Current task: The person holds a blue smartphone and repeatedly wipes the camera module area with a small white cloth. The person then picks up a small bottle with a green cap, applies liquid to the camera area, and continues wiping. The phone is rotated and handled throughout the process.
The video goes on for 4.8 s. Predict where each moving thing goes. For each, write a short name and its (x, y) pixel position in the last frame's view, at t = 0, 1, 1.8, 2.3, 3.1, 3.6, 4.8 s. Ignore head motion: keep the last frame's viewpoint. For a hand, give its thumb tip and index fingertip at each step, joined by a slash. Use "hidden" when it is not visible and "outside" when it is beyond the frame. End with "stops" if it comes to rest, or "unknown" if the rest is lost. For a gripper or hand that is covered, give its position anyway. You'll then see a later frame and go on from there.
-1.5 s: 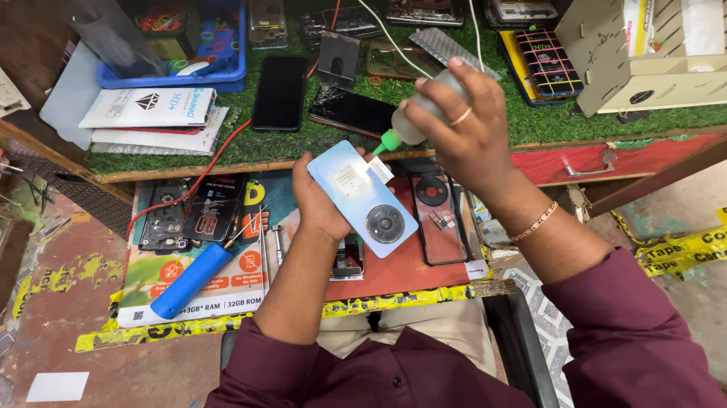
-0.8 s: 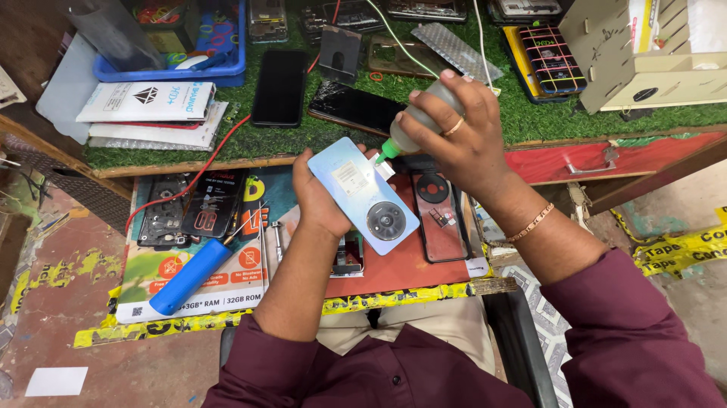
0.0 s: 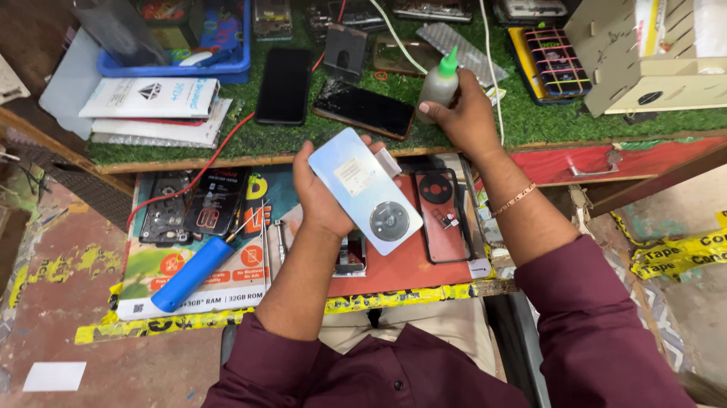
light blue smartphone: (365, 192) (363, 191) (371, 198) (370, 200) stops
left hand: (306, 142)/(365, 136) (309, 146)/(366, 140) (324, 145)/(384, 147) (327, 144)/(390, 149) (330, 144)/(392, 147) (331, 145)/(391, 148) (335, 144)/(396, 152)
right hand: (424, 107)/(444, 76) (387, 166)/(391, 162) (392, 162)/(392, 164) (394, 163)/(392, 163) stops

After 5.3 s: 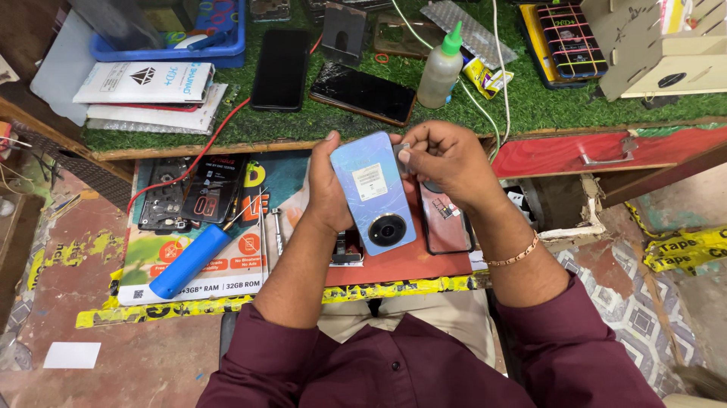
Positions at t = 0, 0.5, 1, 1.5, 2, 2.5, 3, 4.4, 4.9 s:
left hand: (333, 130)/(401, 139) (337, 132)/(401, 143) (337, 133)/(401, 140) (337, 133)/(403, 139) (336, 132)/(402, 138) (336, 134)/(401, 136) (335, 132)/(404, 136) (332, 135)/(392, 136) (331, 134)/(385, 135)
right hand: (403, 154)/(404, 152) (407, 141)/(411, 138) (409, 139)/(414, 136) (415, 140)/(416, 136) (414, 139)/(416, 135) (413, 135)/(416, 132) (414, 136)/(416, 134) (399, 156)/(390, 152) (395, 157)/(391, 149)

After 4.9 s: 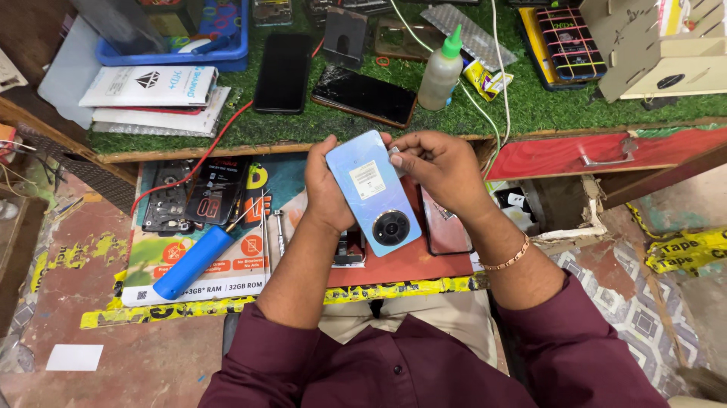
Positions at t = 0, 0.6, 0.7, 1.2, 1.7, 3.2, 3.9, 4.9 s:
light blue smartphone: (374, 193) (369, 194) (369, 194) (367, 194) (363, 192) (348, 186) (346, 184) (346, 166)
small white card-like wipe: (394, 154) (392, 159) (393, 159) (394, 165) (394, 172) (387, 184) (387, 187) (387, 169)
left hand: (331, 136)/(385, 137) (326, 135)/(382, 136) (326, 134)/(380, 134) (324, 133)/(379, 134) (319, 133)/(374, 131) (297, 130)/(358, 123) (297, 129)/(355, 122) (267, 121)/(349, 107)
right hand: (395, 158)/(391, 150) (391, 163)/(390, 159) (391, 164)/(389, 160) (392, 165)/(392, 165) (391, 173)/(393, 175) (387, 181)/(387, 184) (385, 189)/(386, 190) (384, 175)/(392, 168)

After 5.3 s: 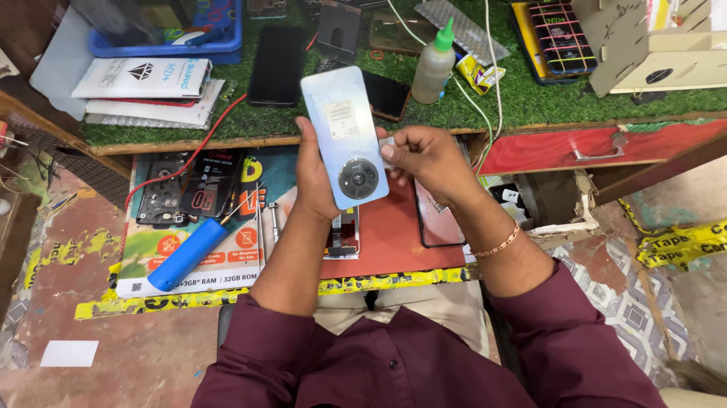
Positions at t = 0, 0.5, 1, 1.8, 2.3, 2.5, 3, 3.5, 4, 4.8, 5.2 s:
small white card-like wipe: (386, 148) (389, 153) (387, 152) (388, 151) (386, 151) (387, 151) (388, 154) (390, 161) (388, 164) stops
right hand: (386, 149)/(390, 156) (386, 159)/(398, 167) (382, 158)/(391, 167) (386, 154)/(393, 164) (382, 157)/(399, 166) (383, 158)/(400, 167) (384, 159)/(399, 165) (385, 168)/(401, 173) (383, 170)/(395, 176) (383, 177)/(391, 183) (382, 178)/(393, 183)

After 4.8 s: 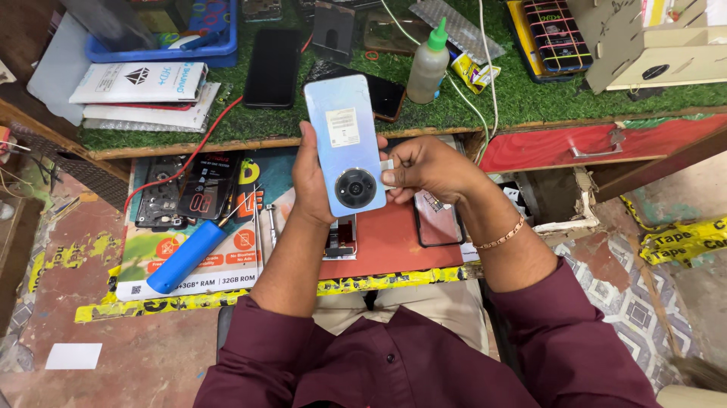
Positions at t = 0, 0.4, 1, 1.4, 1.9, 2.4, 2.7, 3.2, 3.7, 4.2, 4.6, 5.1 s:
light blue smartphone: (344, 145) (347, 147) (346, 150) (352, 148) (339, 141) (338, 140) (334, 137) (336, 141) (351, 150) (354, 150) (354, 151) (327, 139)
squeeze bottle with green cap: (428, 66) (428, 66) (428, 66) (428, 66) (428, 66) (428, 66) (428, 66) (420, 88) (418, 122) (417, 126) (416, 128) (399, 183)
small white card-like wipe: (387, 169) (387, 170) (387, 177) (389, 177) (384, 168) (384, 169) (381, 161) (381, 158) (391, 178) (393, 181) (391, 183) (374, 160)
left hand: (299, 124)/(364, 120) (303, 126)/(363, 122) (303, 127)/(367, 123) (312, 125)/(368, 127) (294, 122)/(356, 114) (291, 122)/(355, 112) (289, 122)/(345, 109) (291, 124)/(338, 109) (312, 121)/(364, 124) (316, 121)/(368, 124) (316, 121)/(367, 124) (280, 119)/(337, 100)
right hand: (383, 177)/(391, 183) (382, 178)/(393, 183) (384, 188)/(388, 191) (381, 187)/(390, 192) (385, 171)/(387, 176) (385, 168)/(388, 171) (406, 121)/(413, 104) (429, 108)/(434, 68) (418, 132)/(411, 127) (419, 138)/(414, 131) (425, 132)/(415, 122) (403, 207)/(396, 166)

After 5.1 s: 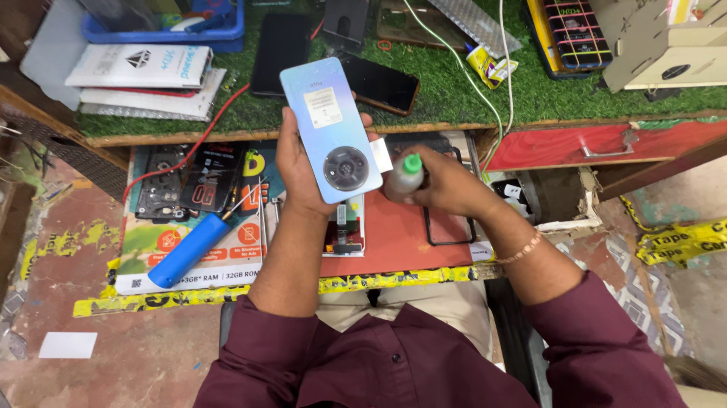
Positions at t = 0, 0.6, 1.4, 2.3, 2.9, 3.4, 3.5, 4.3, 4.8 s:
light blue smartphone: (331, 130) (341, 134) (345, 182) (354, 190) (360, 191) (362, 195) (363, 196) (361, 196) (356, 191)
small white card-like wipe: (381, 154) (394, 164) (395, 227) (398, 232) (399, 239) (400, 249) stops
left hand: (282, 109)/(342, 89) (291, 113)/(359, 95) (297, 161)/(366, 156) (312, 171)/(371, 159) (320, 166)/(381, 165) (320, 169)/(382, 166) (322, 169)/(384, 168) (321, 170)/(380, 168) (312, 170)/(372, 160)
right hand: (407, 203)/(401, 160) (397, 163)/(392, 168) (398, 228)/(395, 232) (399, 232)/(397, 233) (398, 236)/(398, 242) (398, 244)/(397, 252) (398, 243)/(396, 250) (395, 248)/(395, 255) (394, 242)/(395, 247)

